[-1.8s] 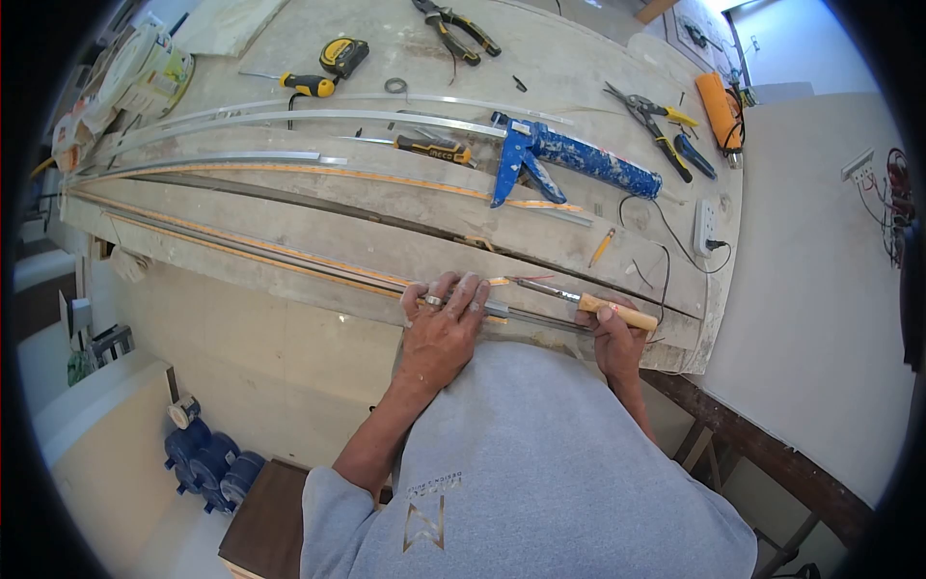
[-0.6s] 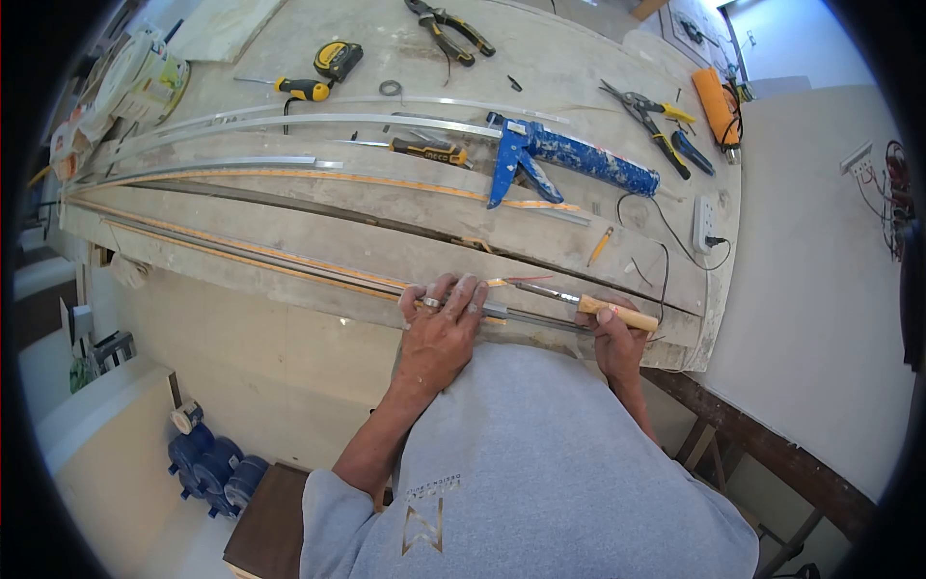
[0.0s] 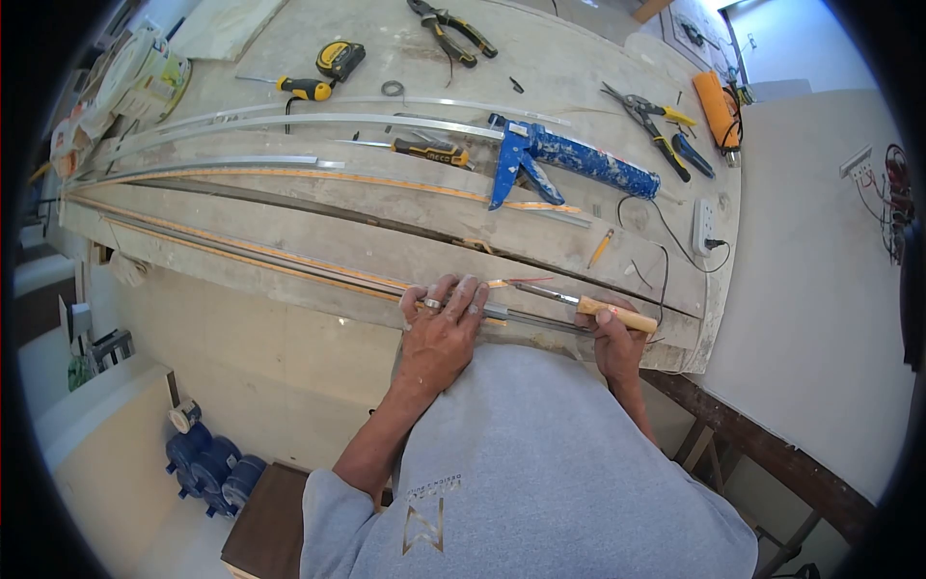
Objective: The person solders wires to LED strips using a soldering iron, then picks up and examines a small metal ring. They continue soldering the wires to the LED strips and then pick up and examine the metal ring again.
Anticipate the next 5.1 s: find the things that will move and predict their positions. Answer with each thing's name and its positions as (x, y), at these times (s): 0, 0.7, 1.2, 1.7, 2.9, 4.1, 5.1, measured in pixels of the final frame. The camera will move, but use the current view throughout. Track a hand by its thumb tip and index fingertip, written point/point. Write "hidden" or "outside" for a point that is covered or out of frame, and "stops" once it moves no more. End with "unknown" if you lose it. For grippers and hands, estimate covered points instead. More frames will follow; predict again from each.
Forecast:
wooden-handled soldering iron: (582, 304) (586, 303) (582, 304) (584, 304) (617, 291) (615, 294) (600, 292)
LED strip with red lead wire: hidden hidden hidden (299, 256) (317, 248) (305, 253) (266, 253)
right hand: (603, 312)/(599, 294) (608, 311)/(602, 295) (605, 311)/(600, 295) (606, 312)/(601, 295) (641, 302)/(634, 285) (643, 296)/(635, 285) (610, 296)/(614, 283)

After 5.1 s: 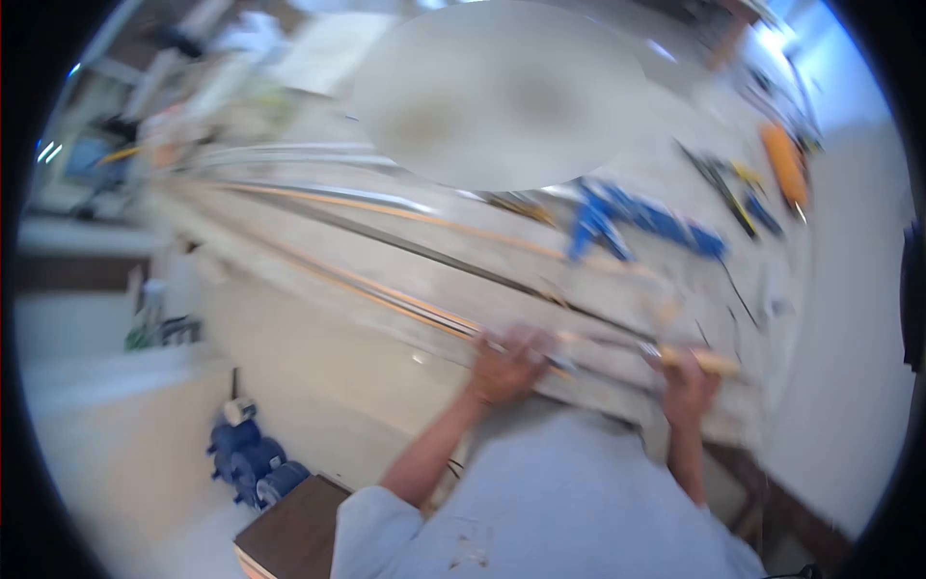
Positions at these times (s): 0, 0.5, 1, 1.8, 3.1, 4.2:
wooden-handled soldering iron: (663, 353) (687, 324) (697, 326) (702, 319) (694, 319) (692, 319)
LED strip with red lead wire: (354, 278) (330, 259) (335, 256) (336, 267) (327, 262) (305, 252)
right hand: (672, 358)/(677, 345) (715, 321)/(701, 320) (722, 321)/(710, 320) (724, 317)/(718, 312) (717, 319)/(712, 308) (715, 323)/(712, 317)

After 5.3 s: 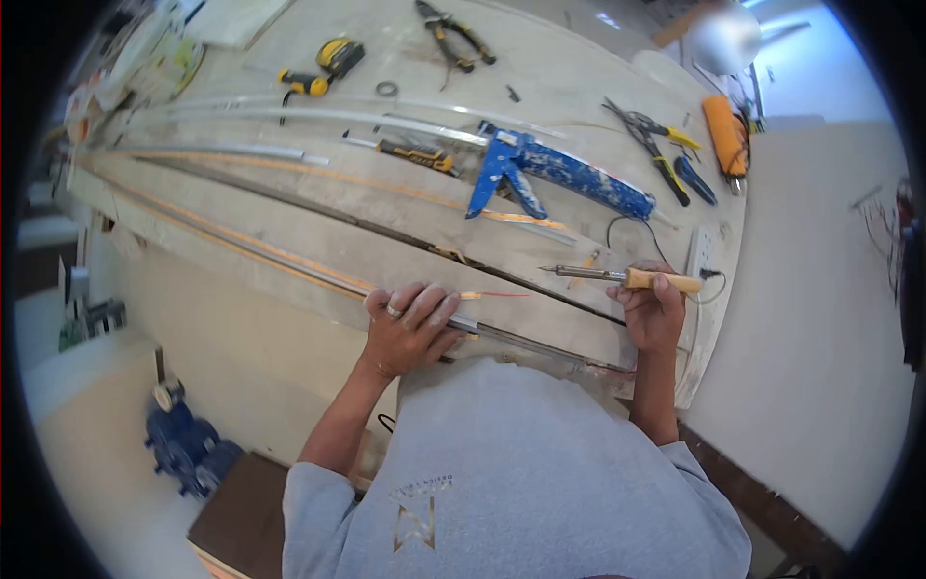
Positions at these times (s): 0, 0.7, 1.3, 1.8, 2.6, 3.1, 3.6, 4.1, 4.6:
wooden-handled soldering iron: (628, 276) (663, 328) (684, 172) (615, 87) (527, 86) stops
LED strip with red lead wire: (268, 249) (253, 231) stops
left hand: (457, 330)/(456, 300) (467, 353)/(470, 315) (394, 385)/(375, 363) (358, 397)/(356, 396) (361, 383)/(361, 389) (355, 378)/(354, 385) (363, 374)/(359, 362) (583, 376)/(603, 350) (536, 418)/(549, 398)
right hand: (659, 279)/(645, 264) (688, 342)/(680, 334) (729, 175)/(706, 175) (648, 60)/(631, 79) (535, 57)/(546, 76) (524, 58)/(542, 74) (604, 309)/(603, 303) (664, 371)/(666, 370) (649, 324)/(653, 318)

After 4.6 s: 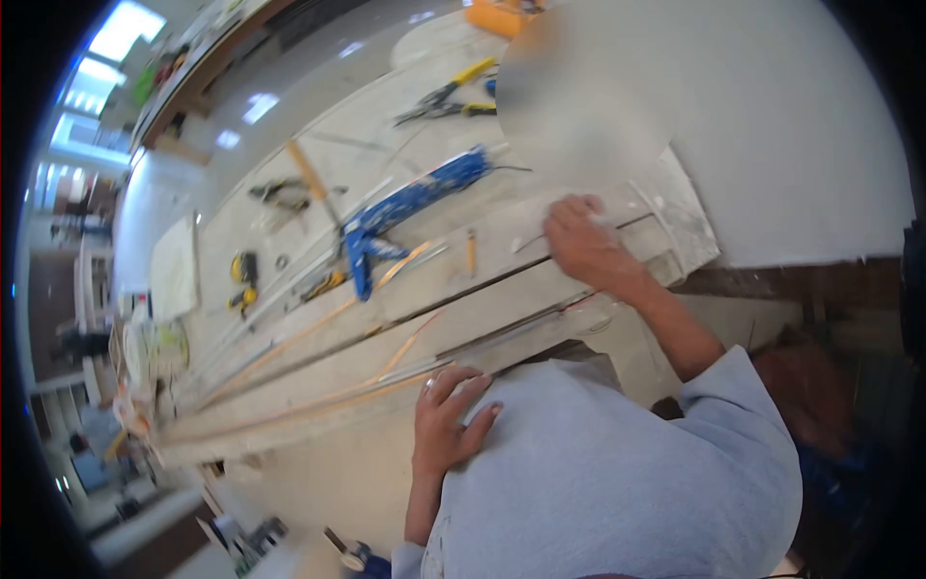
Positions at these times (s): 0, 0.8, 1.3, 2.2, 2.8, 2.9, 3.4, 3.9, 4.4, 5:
short black wire: (527, 243) (481, 376) (494, 323) (484, 274) (487, 272) (483, 278) (471, 312) (451, 325) (436, 323) (446, 324)
LED strip with red lead wire: (311, 404) (311, 404) (290, 402) (288, 392) (288, 393) (278, 392) (307, 394) (308, 392) (320, 391) (305, 396)
left hand: (496, 400)/(487, 379) (446, 380)/(447, 380) (387, 376)/(370, 362) (368, 379)/(361, 372) (363, 382)/(357, 372) (363, 383)/(358, 369) (387, 370)/(382, 349) (414, 363)/(399, 343) stops
right hand: (559, 240)/(555, 233) (478, 374)/(473, 366) (475, 333)/(472, 328) (484, 293)/(482, 283) (481, 288)/(484, 279) (481, 291)/(483, 281) (469, 309)/(464, 303) (452, 326)/(449, 320) (438, 326)/(432, 321) (440, 306)/(438, 296)

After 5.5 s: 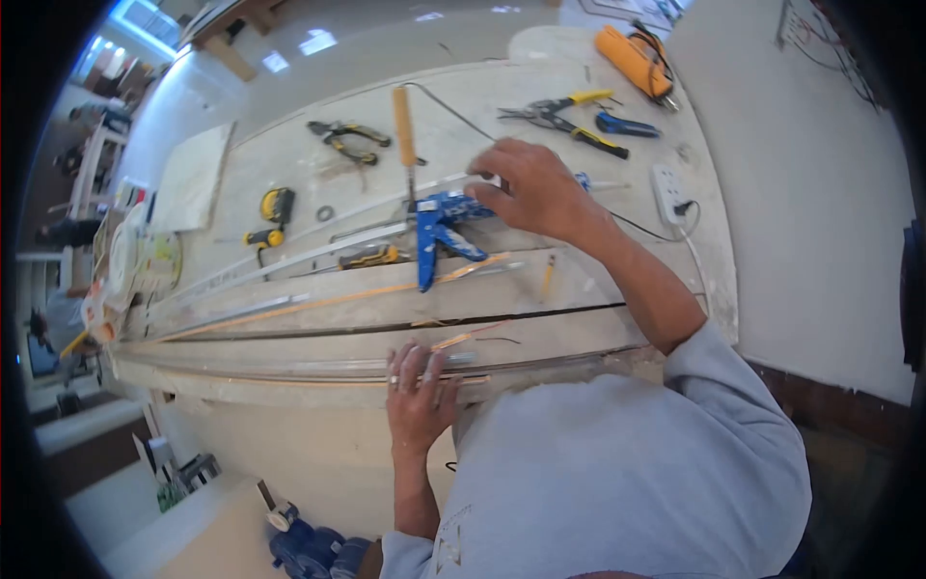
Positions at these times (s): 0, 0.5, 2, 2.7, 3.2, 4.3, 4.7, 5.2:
wooden-handled soldering iron: (409, 162) (409, 162) (409, 162) (401, 156) (381, 150) (386, 141) (406, 107) (429, 105)
small metal ring of solder wire: (324, 213) (324, 213) (299, 214) (413, 439) (452, 406) (372, 196) (374, 164) (374, 171)
blue caulking gun: (470, 206) (470, 206) (470, 206) (470, 206) (461, 197) (465, 190) (473, 170) (476, 172)
left hand: (456, 381)/(446, 354) (463, 346)/(468, 315) (301, 216)/(300, 211) (414, 431)/(414, 424) (447, 405)/(448, 403) (373, 192)/(368, 190) (373, 159)/(365, 160) (376, 167)/(369, 168)
right hand: (483, 185)/(486, 169) (697, 209)/(695, 200) (445, 172)/(453, 152) (370, 132)/(394, 127) (341, 144)/(368, 129) (367, 106)/(384, 100) (384, 60)/(401, 64) (426, 76)/(429, 76)

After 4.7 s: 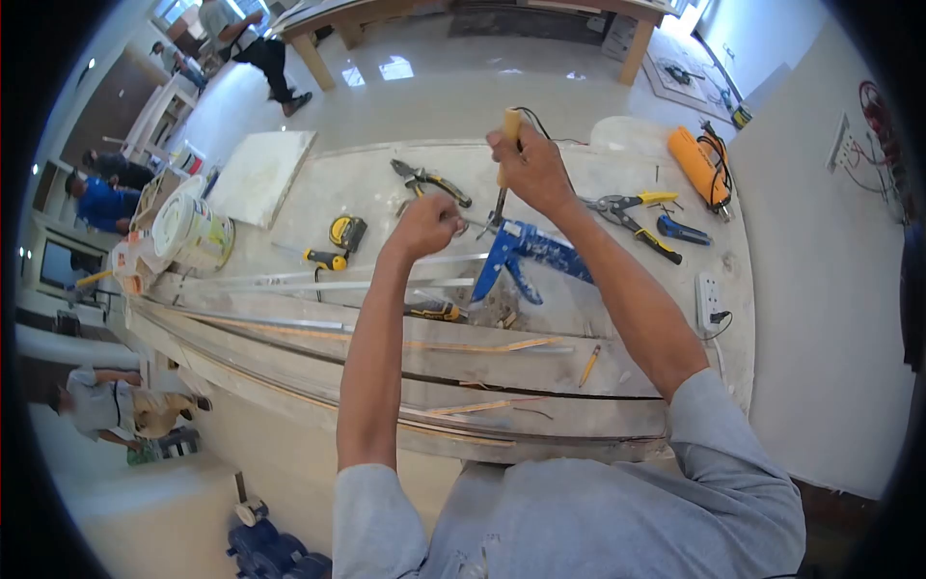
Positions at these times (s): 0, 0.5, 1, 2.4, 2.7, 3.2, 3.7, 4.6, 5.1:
wooden-handled soldering iron: (503, 182) (522, 188) (592, 191) (624, 390) (619, 383) (593, 341) (611, 353) (591, 383) (579, 387)
small metal ring of solder wire: (459, 226) (456, 231) (423, 239) (469, 471) (448, 491) (470, 500) (521, 454) (527, 434) (528, 432)
left hand: (458, 220)/(450, 218) (458, 227)/(450, 226) (428, 241)/(425, 236) (454, 468)/(456, 467) (439, 492)/(447, 488) (484, 510)/(470, 510) (532, 453)/(520, 451) (540, 429)/(531, 430) (539, 428)/(530, 428)
right hand: (496, 133)/(507, 139) (533, 161)/(533, 160) (636, 175)/(630, 163) (655, 381)/(647, 365) (654, 377)/(646, 359) (592, 336)/(580, 330) (656, 334)/(648, 321) (623, 365)/(615, 354) (610, 365)/(603, 353)

